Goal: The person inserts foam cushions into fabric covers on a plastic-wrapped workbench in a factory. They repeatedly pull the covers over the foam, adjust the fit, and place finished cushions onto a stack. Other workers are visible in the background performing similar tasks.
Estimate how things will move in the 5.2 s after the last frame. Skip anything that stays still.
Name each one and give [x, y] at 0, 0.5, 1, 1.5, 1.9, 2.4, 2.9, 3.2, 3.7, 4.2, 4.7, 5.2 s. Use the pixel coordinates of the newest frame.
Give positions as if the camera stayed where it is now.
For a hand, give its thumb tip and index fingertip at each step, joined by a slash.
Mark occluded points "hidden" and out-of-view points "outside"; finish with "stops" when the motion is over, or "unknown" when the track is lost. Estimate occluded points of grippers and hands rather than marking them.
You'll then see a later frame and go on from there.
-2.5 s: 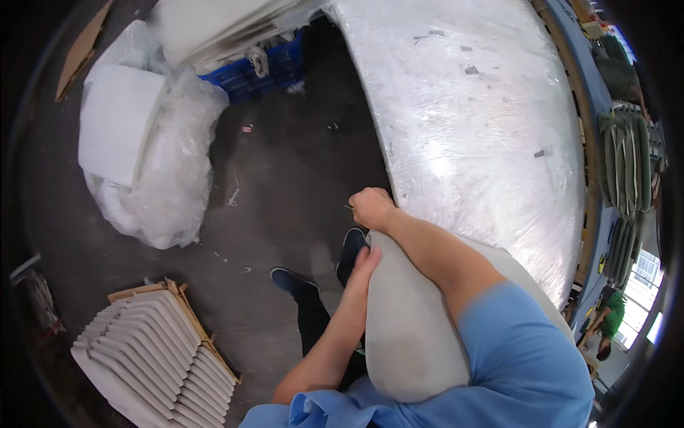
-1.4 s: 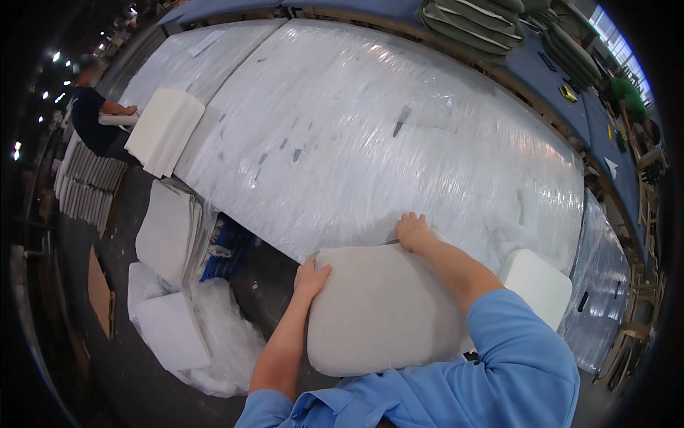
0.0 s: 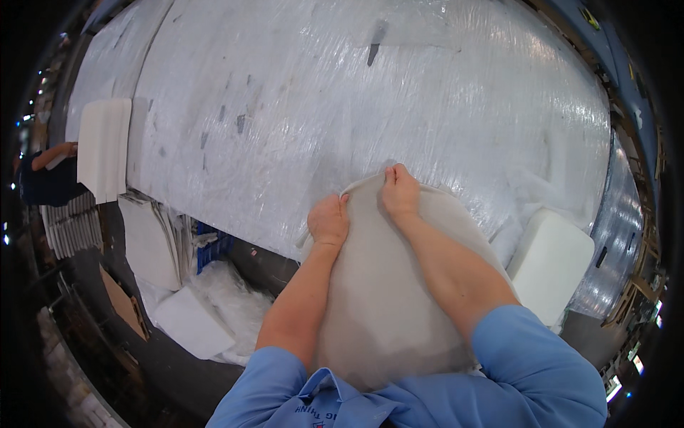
grey fabric-covered cushion: [387, 287] [393, 285] [387, 284] [390, 279] [390, 280] [392, 281] [395, 287] [392, 284] [398, 317] [388, 288] [371, 278] [357, 321]
left hand: [348, 194]/[338, 206] [330, 217]/[317, 215] [310, 208]/[305, 214] [312, 211]/[301, 218] [311, 214]/[305, 215] [309, 214]/[302, 211] [328, 251]/[322, 234] [317, 242]/[315, 229] [251, 318]/[276, 307] [225, 278]/[251, 261] [269, 275]/[280, 265] [293, 294]/[296, 283]
right hand: [390, 166]/[392, 174] [412, 182]/[421, 181] [409, 167]/[412, 171] [418, 177]/[422, 175] [417, 170]/[420, 171] [409, 180]/[412, 172] [371, 263]/[368, 233] [377, 232]/[376, 213] [538, 278]/[508, 272] [517, 261]/[498, 238] [365, 336]/[340, 301] [373, 340]/[367, 312]

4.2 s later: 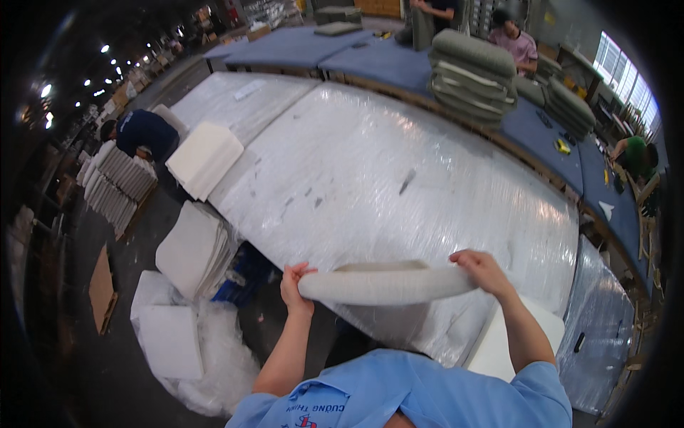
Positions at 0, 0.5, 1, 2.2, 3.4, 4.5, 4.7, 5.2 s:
grey fabric-covered cushion: [385, 285] [375, 285] [364, 295] [370, 310] [386, 314] [367, 330] [366, 328] [360, 326]
left hand: [283, 265]/[304, 264] [305, 285]/[312, 285] [306, 318]/[309, 316] [315, 281]/[329, 289] [382, 279]/[380, 271] [361, 274]/[360, 269] [361, 269]/[358, 268] [352, 269]/[350, 266]
right hand: [455, 263]/[447, 262] [367, 306]/[360, 274] [370, 314]/[372, 288] [397, 346]/[400, 347] [433, 329]/[434, 327] [422, 289]/[421, 288] [416, 286]/[416, 286] [413, 284]/[414, 286]

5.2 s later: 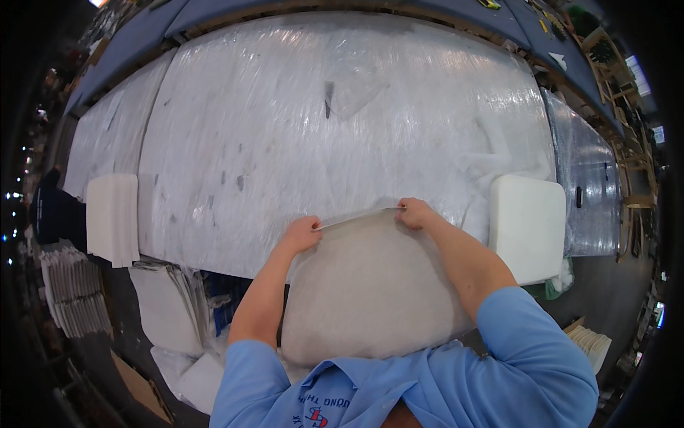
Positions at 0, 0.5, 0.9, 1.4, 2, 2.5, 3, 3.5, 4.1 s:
grey fabric-covered cushion: [369, 287] [379, 289] [378, 283] [376, 282] [369, 281] [368, 276] [371, 274] [380, 277] [378, 283]
left hand: [325, 232]/[320, 228] [358, 212]/[349, 221] [354, 206]/[348, 218] [353, 202]/[345, 212] [332, 218]/[324, 227] [331, 218]/[323, 225] [319, 230]/[310, 230] [312, 219]/[312, 227] [313, 223]/[309, 228]
right hand: [399, 212]/[400, 211] [389, 202]/[388, 208] [387, 198]/[389, 206] [372, 205]/[378, 210] [358, 203]/[363, 211] [353, 198]/[358, 205] [396, 210]/[399, 213] [393, 201]/[399, 203] [406, 204]/[410, 205]

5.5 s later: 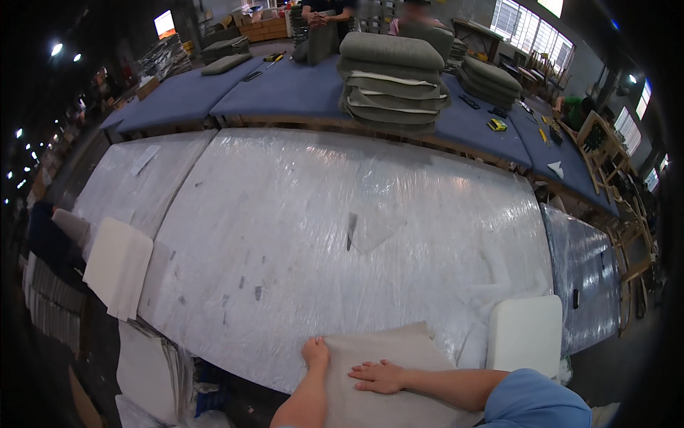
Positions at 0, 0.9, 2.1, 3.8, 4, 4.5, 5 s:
grey fabric-covered cushion: [390, 391] [402, 363] [383, 408] [414, 380] [417, 385] [433, 392] [408, 391]
left hand: [320, 334]/[318, 342] [335, 354]/[323, 329] [370, 392]/[393, 339] [437, 395]/[441, 366] [446, 394]/[463, 363] [444, 390]/[470, 356] [435, 365]/[466, 325]
right hand: [354, 388]/[351, 373] [451, 388]/[439, 386] [474, 322]/[461, 332] [464, 356]/[444, 351] [459, 354]/[452, 343] [465, 377]/[478, 350] [466, 346]/[475, 320]

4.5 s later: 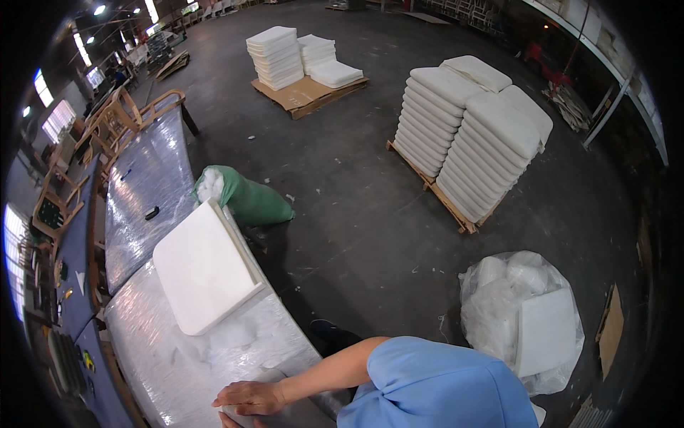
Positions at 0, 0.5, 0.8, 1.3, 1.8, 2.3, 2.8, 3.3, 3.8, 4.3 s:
grey fabric-covered cushion: [267, 417] [290, 406] [289, 404] [281, 396] [262, 423] outside [260, 427] [259, 424] [265, 420] [287, 415]
left hand: [257, 419]/[223, 414] [253, 417]/[212, 414] [258, 422]/[213, 421] [260, 427]/outside [259, 420]/[222, 422] [262, 420]/[230, 424] [252, 421]/[235, 421] [254, 421]/[240, 419] [253, 416]/[248, 420] [251, 419]/[258, 420]
right hand: [236, 414]/[216, 405] [221, 415]/[204, 406] [226, 415]/[212, 408] [239, 425]/[219, 419] [240, 410]/[224, 405] [249, 418]/[220, 409] [248, 422]/[231, 411] [246, 419]/[236, 411] [238, 410]/[242, 408] [237, 407]/[246, 405]

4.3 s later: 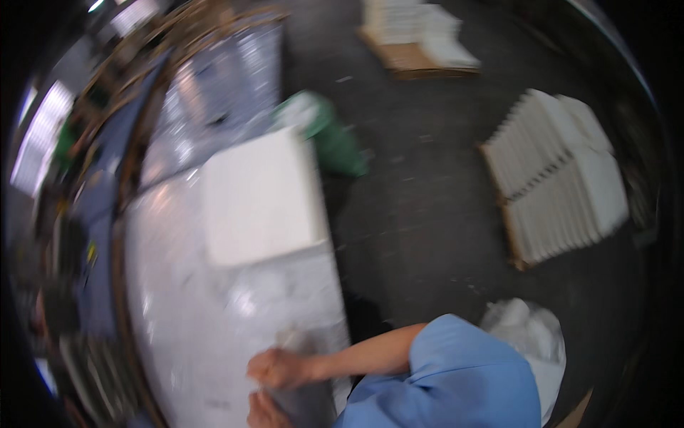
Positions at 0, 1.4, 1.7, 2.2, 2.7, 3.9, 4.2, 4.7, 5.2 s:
grey fabric-covered cushion: [301, 398] [311, 346] [310, 345] [314, 345] [329, 375] [297, 407] [299, 402] [297, 398] [292, 397]
left hand: [263, 393]/[266, 392] [277, 385]/[269, 387] [277, 384]/[272, 383] [270, 386]/[274, 384] [275, 377]/[280, 373] [283, 394]/[244, 383] [289, 396]/[245, 384] [287, 398]/[254, 383] [281, 395]/[261, 384]
right hand: [252, 377]/[261, 374] [241, 362]/[247, 360] [243, 362]/[247, 358] [255, 351]/[255, 356] [255, 353]/[263, 359] [266, 364]/[250, 360] [281, 394]/[247, 368] [282, 395]/[256, 374] [275, 393]/[266, 377]

